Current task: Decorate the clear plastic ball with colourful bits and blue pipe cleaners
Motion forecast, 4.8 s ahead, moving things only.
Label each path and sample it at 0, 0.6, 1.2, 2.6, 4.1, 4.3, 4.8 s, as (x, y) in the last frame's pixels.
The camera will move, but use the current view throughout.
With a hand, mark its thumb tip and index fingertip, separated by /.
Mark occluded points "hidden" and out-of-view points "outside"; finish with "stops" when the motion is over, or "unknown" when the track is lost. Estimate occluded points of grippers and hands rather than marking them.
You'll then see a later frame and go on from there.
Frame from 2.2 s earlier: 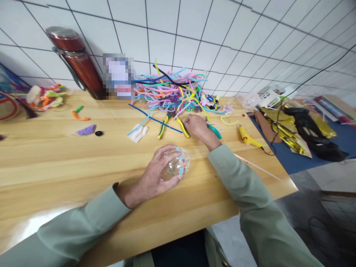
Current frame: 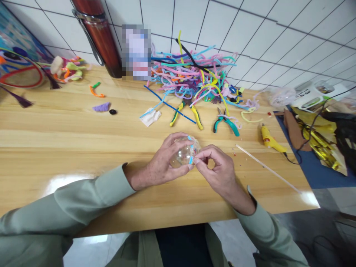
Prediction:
right hand: (197, 157)/(198, 163) (207, 154)/(207, 157) (189, 159)/(197, 135) (188, 158)/(194, 137) stops

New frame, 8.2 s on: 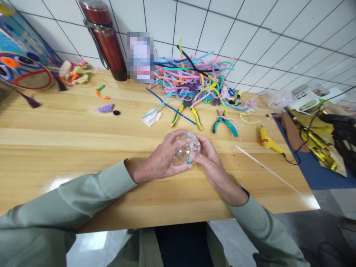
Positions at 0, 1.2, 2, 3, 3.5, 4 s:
left hand: (191, 164)/(196, 140) (183, 155)/(185, 138) (187, 154)/(190, 139) (194, 159)/(198, 141) stops
right hand: (190, 153)/(193, 136) (178, 156)/(189, 130) (187, 153)/(191, 131) (194, 152)/(194, 133) stops

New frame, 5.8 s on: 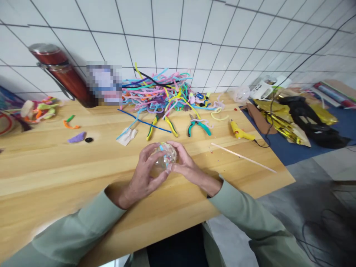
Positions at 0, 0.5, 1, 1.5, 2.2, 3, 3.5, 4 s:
right hand: (166, 168)/(166, 144) (165, 168)/(166, 144) (164, 169)/(167, 144) (166, 168)/(167, 143) (206, 144)/(204, 137) (215, 137)/(209, 135) (216, 136)/(211, 136) (214, 137)/(213, 140)

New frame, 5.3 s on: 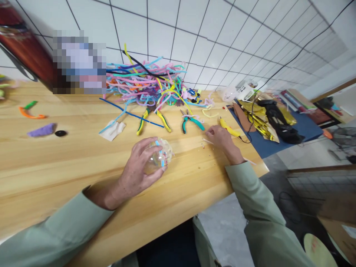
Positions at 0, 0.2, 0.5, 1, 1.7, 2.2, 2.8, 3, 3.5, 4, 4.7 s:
left hand: (161, 163)/(162, 149) (161, 163)/(162, 149) (161, 163)/(162, 149) (163, 165)/(163, 149) (162, 165)/(163, 149) (163, 167)/(163, 150) (162, 164)/(162, 150) (165, 168)/(161, 150) (166, 169)/(165, 153) (165, 172)/(163, 147) (155, 168)/(159, 144)
right hand: (210, 133)/(209, 135) (215, 128)/(212, 128) (220, 124)/(216, 122) (165, 161)/(164, 136) (159, 166)/(161, 140) (159, 166)/(160, 140) (203, 153)/(199, 157) (221, 143)/(214, 143) (199, 118)/(201, 124) (210, 111)/(208, 113) (218, 91)/(217, 91)

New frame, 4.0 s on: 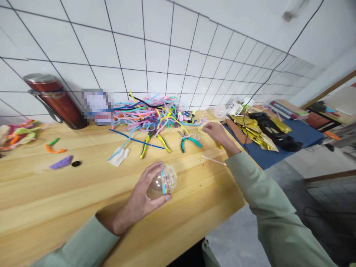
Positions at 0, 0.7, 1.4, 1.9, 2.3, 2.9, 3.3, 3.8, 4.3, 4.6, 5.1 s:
clear plastic ball with colourful bits: (163, 181) (160, 179) (160, 180) (159, 182) (152, 192) stops
light blue pipe cleaner: hidden hidden hidden hidden hidden hidden hidden hidden (165, 77) (182, 60) (190, 79)
left hand: (167, 193)/(163, 168) (157, 189)/(159, 166) (152, 177)/(160, 166) (152, 175)/(160, 166) (142, 166)/(151, 157) (160, 120)/(160, 107) (158, 126)/(163, 120) (157, 129)/(162, 116) (158, 126)/(159, 115) (156, 122)/(155, 112) (137, 97)/(138, 107)
right hand: (204, 129)/(203, 131) (209, 111)/(208, 111) (190, 126)/(188, 126) (186, 117)/(184, 117) (176, 113)/(176, 108) (177, 112)/(176, 112) (165, 102)/(164, 95) (165, 106)/(165, 109) (175, 88)/(176, 90) (194, 82)/(194, 84) (192, 102)/(192, 106)

